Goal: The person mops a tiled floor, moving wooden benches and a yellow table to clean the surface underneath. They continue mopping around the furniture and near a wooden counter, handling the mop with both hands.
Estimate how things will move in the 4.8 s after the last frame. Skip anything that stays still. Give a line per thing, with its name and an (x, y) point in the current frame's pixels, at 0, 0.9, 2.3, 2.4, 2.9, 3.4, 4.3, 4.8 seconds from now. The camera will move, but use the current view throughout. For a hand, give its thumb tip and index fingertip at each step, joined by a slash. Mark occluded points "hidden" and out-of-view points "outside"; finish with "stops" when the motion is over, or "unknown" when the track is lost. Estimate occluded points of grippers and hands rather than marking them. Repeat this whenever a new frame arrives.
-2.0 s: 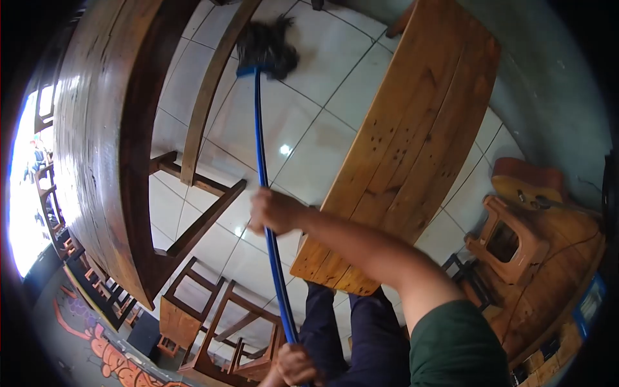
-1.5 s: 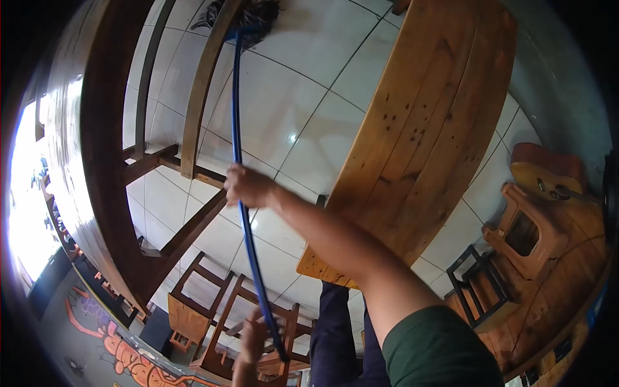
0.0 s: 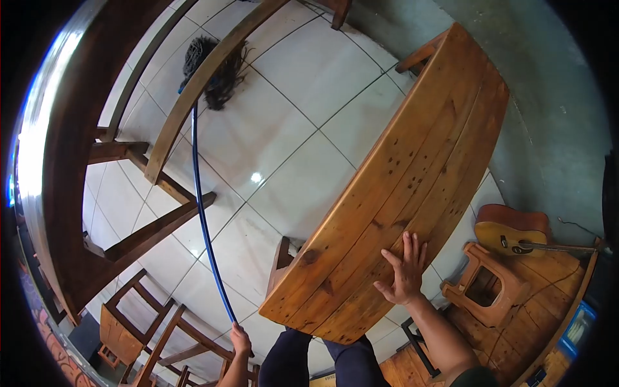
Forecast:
string mop with blue handle: (197, 184) (209, 195) (192, 333) (185, 378) outside outside (512, 339) (505, 340)
left hand: (232, 315)/(237, 322) (246, 311)/(257, 326) outside outside unknown
right hand: (376, 281)/(386, 247) (374, 280)/(386, 248) (224, 363)/(206, 350) (211, 363)/(207, 353) (197, 386)/(204, 384) outside (480, 299)/(479, 301) (471, 294)/(464, 296)

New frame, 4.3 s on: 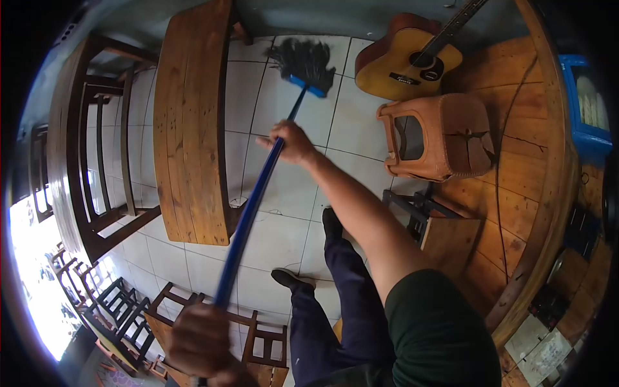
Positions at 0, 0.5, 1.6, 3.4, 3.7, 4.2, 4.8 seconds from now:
string mop with blue handle: (276, 152) (266, 160) (258, 231) (328, 328) (359, 341) (361, 348) (385, 354)
left hand: (211, 357)/(210, 350) (264, 368)/(253, 371) outside outside outside outside outside
right hand: (260, 143)/(282, 145) (253, 145)/(271, 151) (258, 193)/(273, 203) (307, 290)/(311, 294) (345, 304)/(346, 309) (348, 316)/(347, 321) (374, 319)/(371, 324)

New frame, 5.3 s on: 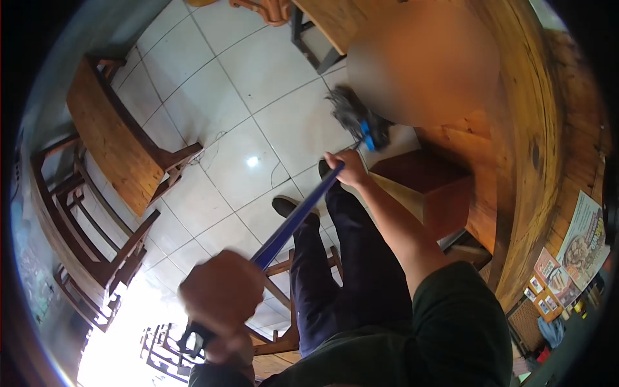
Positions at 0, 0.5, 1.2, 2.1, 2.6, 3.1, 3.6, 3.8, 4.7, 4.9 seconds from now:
string mop with blue handle: (337, 171) (223, 224) (323, 186) (297, 241) (283, 244) (241, 251) (231, 273) (229, 279) (230, 317) (234, 323)
left hand: (248, 334)/(230, 321) outside/(196, 376) (243, 333)/(235, 325) outside/(234, 385) outside/(227, 383) outside outside outside outside outside
right hand: (325, 153)/(336, 166) (231, 200)/(249, 205) (315, 166)/(330, 171) (277, 206)/(292, 211) (271, 211)/(288, 213) (231, 244)/(247, 241) (230, 246)/(245, 240) (231, 246)/(246, 240) (228, 293)/(236, 281) (232, 308)/(240, 297)

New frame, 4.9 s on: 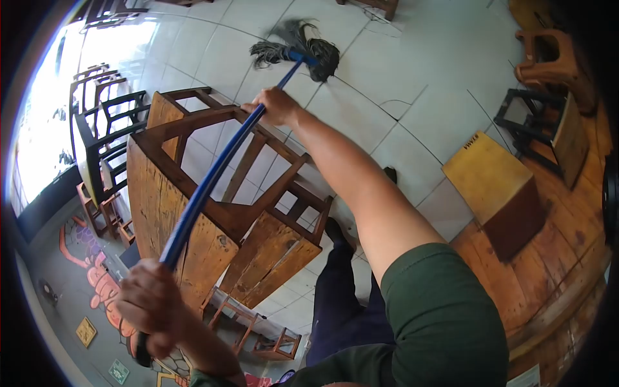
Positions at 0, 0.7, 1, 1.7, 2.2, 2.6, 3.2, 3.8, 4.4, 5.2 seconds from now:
string mop with blue handle: (259, 112) (304, 265) (322, 276) (375, 322) (398, 325) (367, 329) (387, 331) (366, 333) (310, 317) (287, 340)
left hand: (165, 343)/(160, 323) outside outside (331, 373)/(322, 359) outside/(312, 386) (351, 355)/(347, 347) outside (304, 386)/(298, 376) outside/(271, 386) (252, 385)/(247, 378)
right hand: (244, 109)/(264, 114) (291, 200)/(304, 209) (294, 219)/(304, 219) (377, 286)/(371, 289) (400, 273)/(395, 276) (369, 300)/(362, 302) (388, 287)/(382, 289) (369, 291)/(369, 295) (297, 270)/(302, 269) (307, 300)/(310, 303)

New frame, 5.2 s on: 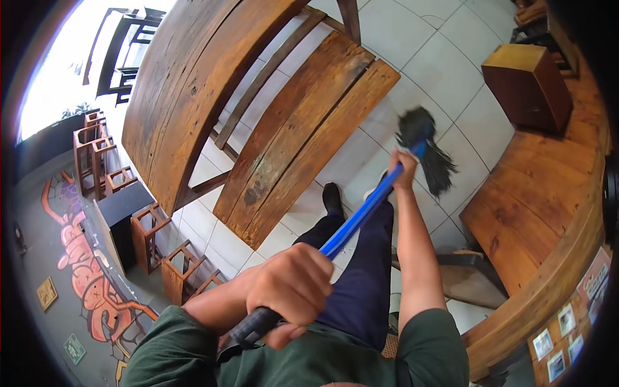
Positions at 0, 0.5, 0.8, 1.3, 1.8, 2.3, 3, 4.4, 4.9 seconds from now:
string mop with blue handle: (395, 174) (378, 204) (354, 244) (233, 292) (346, 273) (376, 230) (385, 225) (348, 222) (412, 158)
left hand: (307, 323)/(282, 301) (261, 281)/(257, 269) (262, 319)/(258, 306) (226, 337)/(221, 334) (307, 360)/(316, 351) (278, 310)/(282, 303) (292, 306)/(298, 300) (253, 353)/(243, 342) (369, 250)/(356, 245)
right hand: (394, 149)/(395, 162) (382, 175)/(392, 186) (373, 207)/(380, 220) (302, 238)/(310, 234) (344, 302)/(342, 301) (363, 268)/(368, 266) (374, 252)/(377, 254) (316, 198)/(327, 211) (402, 137)/(407, 143)

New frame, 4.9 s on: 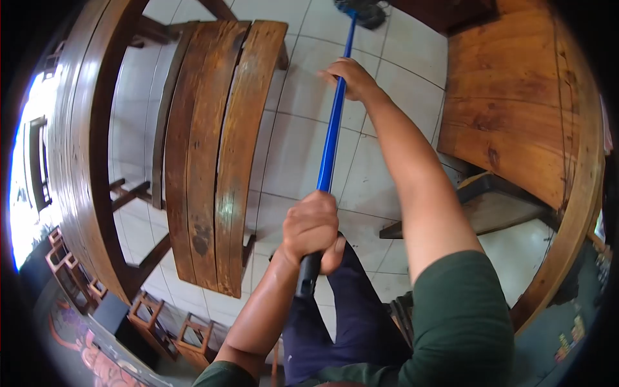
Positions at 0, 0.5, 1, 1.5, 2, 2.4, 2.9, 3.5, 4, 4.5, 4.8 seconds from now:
string mop with blue handle: (339, 92) (351, 77) (364, 87) outside (340, 147) (344, 232) (293, 205) (151, 113) (298, 199) (298, 204) (165, 178)
left hand: (340, 251)/(319, 251) (389, 240)/(377, 238) (305, 297)/(305, 279) (316, 296)/(312, 281) (283, 327)/(281, 315) (300, 339)/(301, 333) (305, 325)/(305, 321) (294, 308)/(295, 303) (287, 312)/(289, 308) (289, 309)/(290, 303) (292, 306)/(293, 300)
right hand: (321, 85)/(332, 88) (345, 81)/(344, 81) (399, 212)/(401, 199) (328, 38)/(334, 44) (373, 250)/(372, 249) (367, 342)/(366, 342) (344, 294)/(348, 293) (274, 185)/(279, 181) (328, 236)/(332, 226) (359, 246)/(363, 234) (283, 217)/(288, 209)

